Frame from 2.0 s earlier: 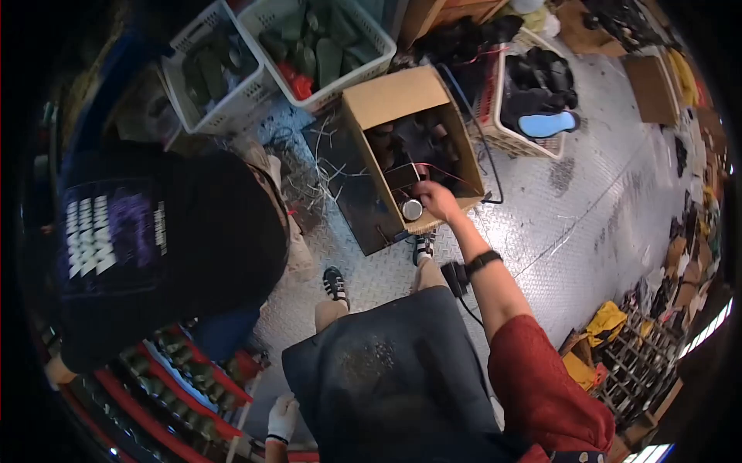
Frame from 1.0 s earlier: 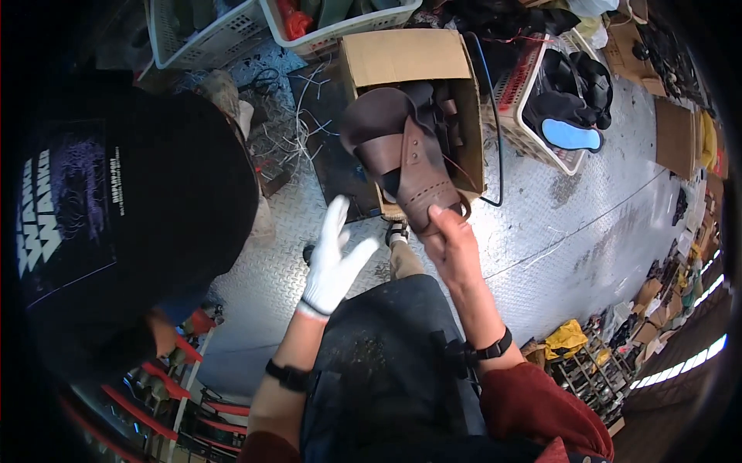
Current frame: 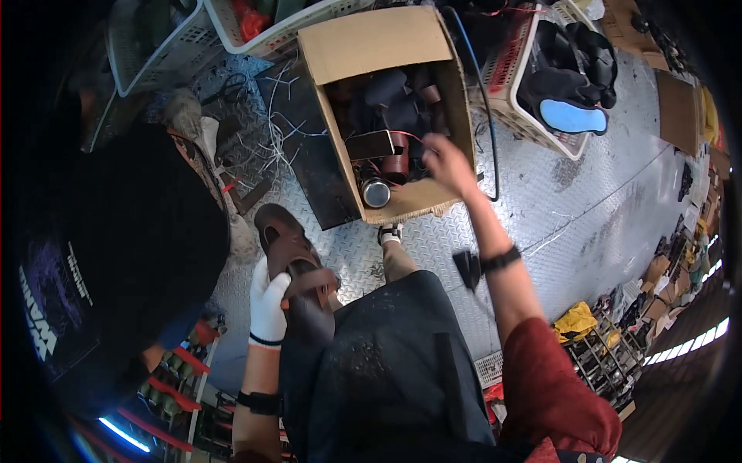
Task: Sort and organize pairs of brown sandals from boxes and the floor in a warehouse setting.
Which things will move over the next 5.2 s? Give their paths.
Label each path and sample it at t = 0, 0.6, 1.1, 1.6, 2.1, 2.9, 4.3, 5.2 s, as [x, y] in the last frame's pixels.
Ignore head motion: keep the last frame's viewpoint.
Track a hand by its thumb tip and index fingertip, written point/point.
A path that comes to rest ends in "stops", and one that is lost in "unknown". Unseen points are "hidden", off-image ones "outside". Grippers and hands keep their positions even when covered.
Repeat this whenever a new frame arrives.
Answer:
brown perforated sandal with heel strap: [297, 272] [320, 249] [310, 248] [286, 280] [278, 271] [281, 284] [281, 287] [293, 297]
brown perforated cross-strap sandal: hidden [410, 107] [349, 200] [309, 227] [298, 232] [322, 278] [324, 280] [333, 286]
bundle of brown strapped sandals: hidden hidden hidden hidden hidden hidden [353, 65] [369, 88]
left hand: [283, 279]/[283, 255] [323, 288]/[316, 253] [307, 288]/[297, 237] [284, 305]/[278, 264] [319, 319]/[301, 294] [300, 308]/[291, 291] [298, 313]/[284, 299] [311, 318]/[295, 308]
right hand: [424, 157]/[423, 145] [432, 144]/[438, 142] [388, 279]/[392, 254] [331, 279]/[334, 260] [314, 283]/[321, 262] [401, 116]/[417, 103] outside [383, 71]/[382, 61]

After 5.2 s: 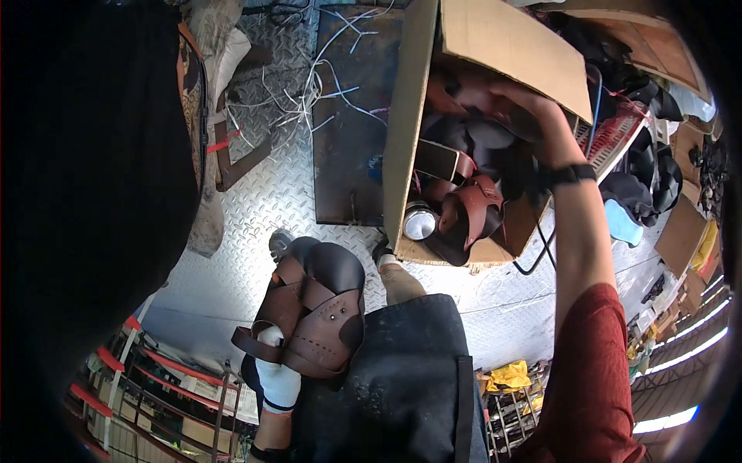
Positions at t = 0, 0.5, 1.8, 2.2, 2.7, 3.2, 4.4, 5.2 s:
brown perforated sandal with heel strap: [274, 313] [255, 311] [250, 321] [247, 311] [227, 319] [244, 321] [255, 327] [243, 337]
brown perforated cross-strap sandal: [328, 315] [311, 317] [301, 324] [308, 325] [284, 332] [300, 328] [314, 333] [298, 345]
brown sandal with square logo: hidden hidden [472, 107] [507, 206] [476, 207] [477, 174] hidden hidden
bundle of brown strapped sandals: [475, 98] [518, 144] hidden [491, 127] [491, 127] [484, 119] [542, 154] [621, 107]
left hand: [292, 347]/[273, 328] [258, 348]/[244, 324] [263, 355]/[250, 335] [248, 349]/[242, 322] [234, 359]/[219, 335] [252, 359]/[239, 336] [262, 368]/[241, 343] [250, 375]/[240, 356]
right hand: [493, 87]/[493, 73] [552, 145]/[541, 124] [484, 96]/[477, 90] [578, 222]/[561, 208] [544, 230]/[539, 216] [534, 117]/[538, 97] [612, 199]/[616, 167] [619, 133]/[613, 118]

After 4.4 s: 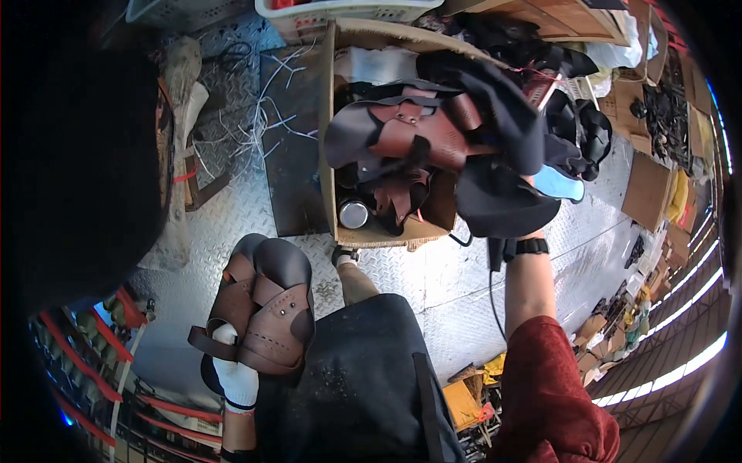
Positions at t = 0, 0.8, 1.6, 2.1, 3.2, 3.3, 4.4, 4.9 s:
brown perforated sandal with heel strap: [230, 310] [221, 323] [226, 323] [240, 302] [254, 302] [258, 300] [219, 342] [236, 335]
brown perforated cross-strap sandal: [279, 313] [268, 326] [272, 331] [282, 321] [303, 319] [305, 318] [261, 357] [278, 344]
bundle of brown strapped sandals: [435, 130] [520, 76] [370, 85] hidden hidden hidden hidden hidden
reddish-brown wide-strap sandal: [400, 197] [400, 197] [399, 189] [360, 98] [374, 137] [372, 138] [387, 158] [387, 158]
black strappy sandal: hidden hidden hidden hidden hidden hidden [414, 196] [457, 217]
left hand: [238, 347]/[220, 326] [229, 358]/[219, 340] [237, 362]/[225, 343] [231, 341]/[233, 325] [243, 341]/[248, 321] [244, 336]/[250, 317] [220, 378]/[216, 360] [236, 367]/[235, 350]
right hand: [510, 149]/[510, 123] [520, 98]/[513, 88] [415, 181]/[429, 183] [373, 85]/[401, 88] [353, 171]/[358, 150] [351, 169]/[356, 148] [427, 207]/[431, 194] [459, 225]/[476, 192]

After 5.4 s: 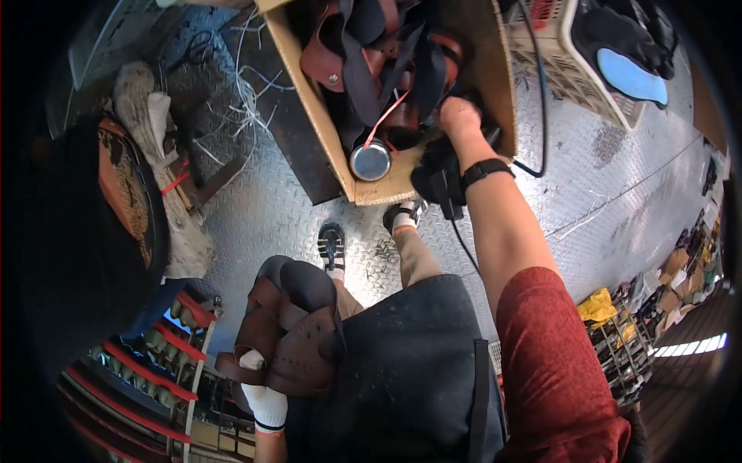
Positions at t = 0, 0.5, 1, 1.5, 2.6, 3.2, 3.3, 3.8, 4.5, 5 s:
brown perforated sandal with heel strap: [255, 330] [252, 326] [245, 333] [247, 334] [274, 320] [269, 326] [273, 323] [253, 333] stops
brown perforated cross-strap sandal: [307, 336] [308, 331] [305, 338] [307, 341] [327, 326] [313, 326] [316, 325] [309, 337] stops
black strappy sandal: [435, 174] [462, 198] [472, 229] [506, 298] hidden [531, 194] stops
black perforated sandal: [464, 110] [473, 61] [488, 121] [533, 231] [539, 274] stops
black sandal with metal studs: hidden hidden hidden hidden hidden hidden [420, 94] [456, 124] [445, 169] [454, 165]
brown sandals tied with red string: [400, 119] [400, 119] [400, 119] [400, 119] [400, 119] [400, 119] [400, 119] [513, 78] [511, 81] [462, 83]
left hand: [250, 367]/[255, 350] [255, 369]/[254, 350] [246, 376]/[242, 351] [249, 376]/[245, 351] [272, 356]/[276, 343] [268, 358]/[272, 346] [274, 361]/[274, 347] [253, 371]/[254, 353] stops
right hand: [440, 112]/[446, 110] [494, 145]/[505, 122] [517, 146]/[514, 151] [542, 257]/[544, 247] [379, 19]/[369, 3] [404, 103]/[416, 72] [410, 89]/[415, 72] [475, 200]/[480, 155] [470, 244]/[481, 214] [484, 246]/[501, 216]

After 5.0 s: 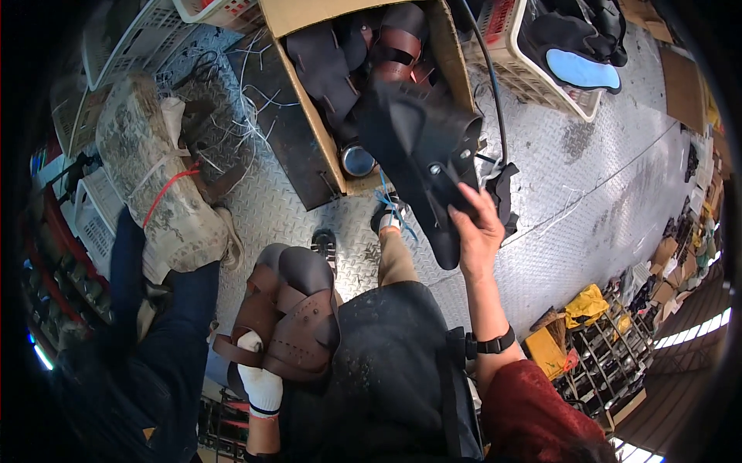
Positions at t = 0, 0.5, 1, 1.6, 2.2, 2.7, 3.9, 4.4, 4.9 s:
brown perforated sandal with heel strap: [255, 315] [250, 317] [263, 306] [259, 304] [258, 307] [252, 310] [286, 303] [296, 325] [283, 353]
brown perforated cross-strap sandal: [305, 318] [299, 320] [312, 313] [307, 321] [311, 312] [303, 316] [332, 320] [325, 357] [373, 323]
brown sandal stamped TAN: hidden [368, 101] [368, 101] [372, 111] [400, 191] [385, 191] [344, 253] [324, 291] [327, 336]
black sandal with metal studs: [423, 162] [411, 196] [494, 261] [460, 269] stops
left hand: [254, 350]/[251, 330] [254, 352]/[248, 332] [264, 343]/[257, 326] [264, 344]/[251, 320] [261, 339]/[258, 317] [255, 342]/[249, 320] [325, 322]/[315, 285] [301, 323]/[303, 299] [293, 362]/[300, 347]
right hand: [450, 213]/[460, 186] [436, 236]/[436, 219] [480, 316]/[497, 283] [368, 120]/[400, 111] [389, 237]/[380, 207] [379, 237]/[371, 207] [353, 311]/[329, 289] [369, 209]/[372, 173] [453, 295]/[450, 291]

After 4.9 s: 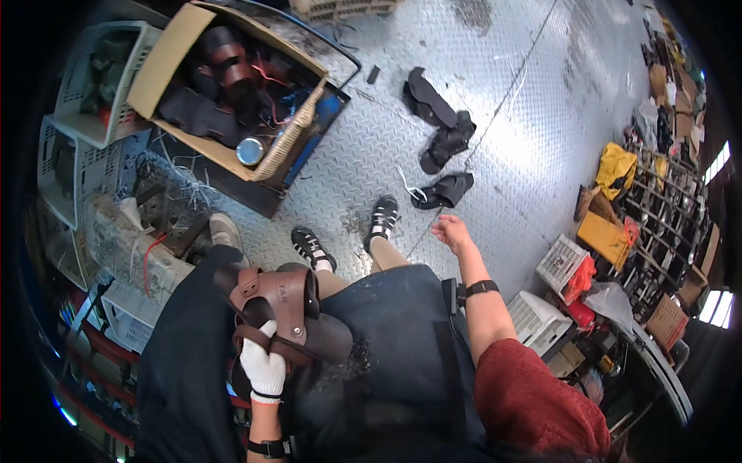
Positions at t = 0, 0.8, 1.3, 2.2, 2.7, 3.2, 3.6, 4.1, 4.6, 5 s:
brown perforated sandal with heel strap: [257, 338] [333, 278] [334, 222] [350, 245] outside outside hidden hidden outside [653, 26]
brown perforated cross-strap sandal: [310, 275] [366, 212] [371, 177] [414, 157] hidden hidden hidden hidden hidden hidden
brown sandal stamped TAN: [285, 307] [338, 255] [344, 220] [374, 206] [461, 11] outside outside outside [622, 4] [649, 32]
black strappy sandal: [429, 98] [429, 98] [429, 98] [490, 169] [669, 231] [679, 198] [691, 167] [685, 141] [686, 126] [682, 134]
black perforated sandal: [448, 144] [448, 144] [428, 143] [509, 104] [697, 166] [697, 175] [699, 164] [690, 149] [691, 135] [686, 144]
black sandal with metal studs: [444, 191] [481, 141] [454, 113] [490, 75] [667, 108] [682, 143] [689, 151] [684, 146] [685, 130] [683, 145]
left hand: [272, 344]/[270, 327] [349, 279]/[346, 258] [343, 219]/[336, 206] [378, 251]/[380, 222] [478, 39]/outside [499, 27]/outside outside unknown
right hand: [439, 220]/[436, 218] [483, 156]/[482, 164] [424, 125]/[438, 130] [500, 119]/[491, 116] [676, 171]/[667, 157] [685, 175]/[677, 170] [690, 162]/[686, 160] [685, 148]/[680, 151] [687, 133]/[682, 135] [683, 143]/[679, 145]

